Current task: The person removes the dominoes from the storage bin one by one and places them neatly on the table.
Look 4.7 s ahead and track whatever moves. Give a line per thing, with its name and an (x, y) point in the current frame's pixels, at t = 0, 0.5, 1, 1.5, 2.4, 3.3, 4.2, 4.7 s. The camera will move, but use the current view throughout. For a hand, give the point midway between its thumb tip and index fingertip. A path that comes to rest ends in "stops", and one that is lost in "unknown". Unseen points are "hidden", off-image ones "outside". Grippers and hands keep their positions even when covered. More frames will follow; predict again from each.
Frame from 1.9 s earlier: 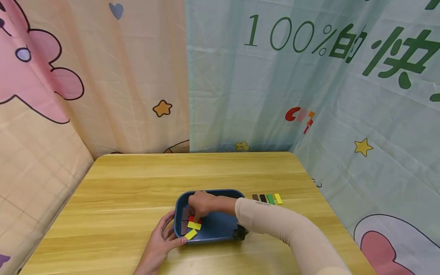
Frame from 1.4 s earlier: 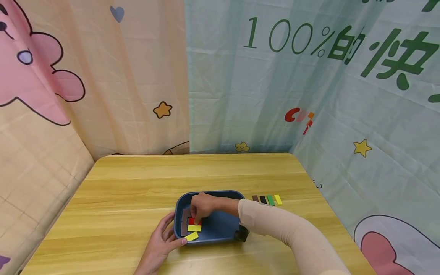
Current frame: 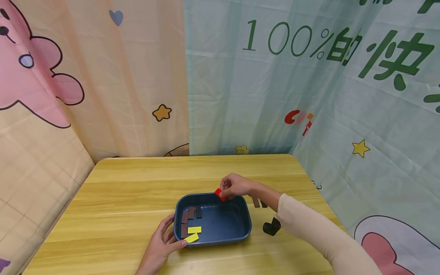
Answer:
red domino: (220, 194) (234, 191) (248, 197) (256, 210) (257, 216) stops
right hand: (219, 196) (233, 193) (248, 199) (256, 212) (258, 218) (251, 202) (223, 197) (207, 201)

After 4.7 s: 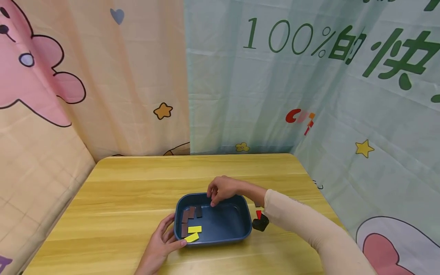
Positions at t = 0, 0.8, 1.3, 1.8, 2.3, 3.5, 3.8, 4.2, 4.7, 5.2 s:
yellow domino: (195, 229) (195, 229) (194, 229) (193, 227) (191, 227) (202, 208) (205, 206) (211, 201) (227, 200) (243, 199)
right hand: (208, 203) (191, 222) (190, 229) (190, 230) (189, 230) (199, 211) (203, 209) (210, 204) (225, 201) (241, 202)

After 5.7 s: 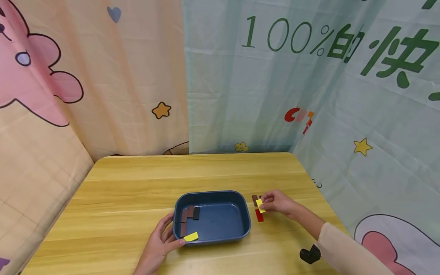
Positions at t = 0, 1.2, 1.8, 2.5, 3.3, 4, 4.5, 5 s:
yellow domino: (261, 205) (269, 216) stops
right hand: (259, 206) (269, 219) (268, 208) (246, 198) (224, 199) (200, 212) (191, 229) (191, 242)

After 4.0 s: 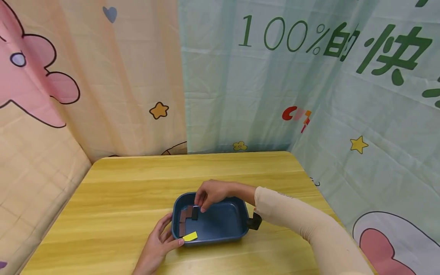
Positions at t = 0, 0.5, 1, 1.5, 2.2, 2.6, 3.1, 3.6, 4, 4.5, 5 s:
yellow domino: (190, 237) (190, 237) (190, 238) (191, 232) (191, 220) (193, 216) (205, 208) (219, 202) (231, 199) (247, 199) (266, 206)
right hand: (197, 210) (189, 226) (188, 239) (190, 234) (191, 223) (192, 219) (204, 211) (218, 205) (230, 201) (247, 201) (265, 208)

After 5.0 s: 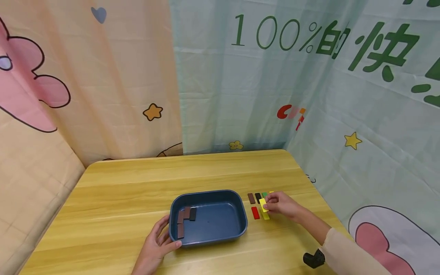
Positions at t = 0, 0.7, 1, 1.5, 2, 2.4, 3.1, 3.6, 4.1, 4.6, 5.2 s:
yellow domino: (263, 205) (273, 213) stops
right hand: (262, 207) (273, 215) (273, 216) (273, 209) (261, 203) (248, 197) (219, 197) (198, 205) (189, 215) (188, 219) (189, 219)

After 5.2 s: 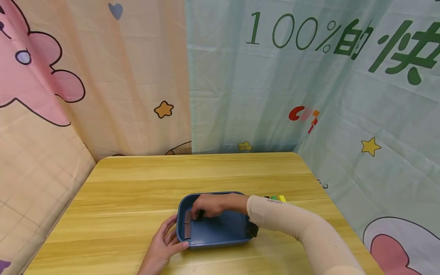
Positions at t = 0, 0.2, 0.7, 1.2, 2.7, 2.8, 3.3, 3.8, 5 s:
black domino: (200, 215) (200, 215) (201, 215) (204, 218) (208, 202) (210, 200) (233, 198) (256, 197) (290, 217)
right hand: (197, 219) (197, 219) (198, 219) (201, 222) (205, 206) (208, 205) (232, 200) (255, 199) (289, 218)

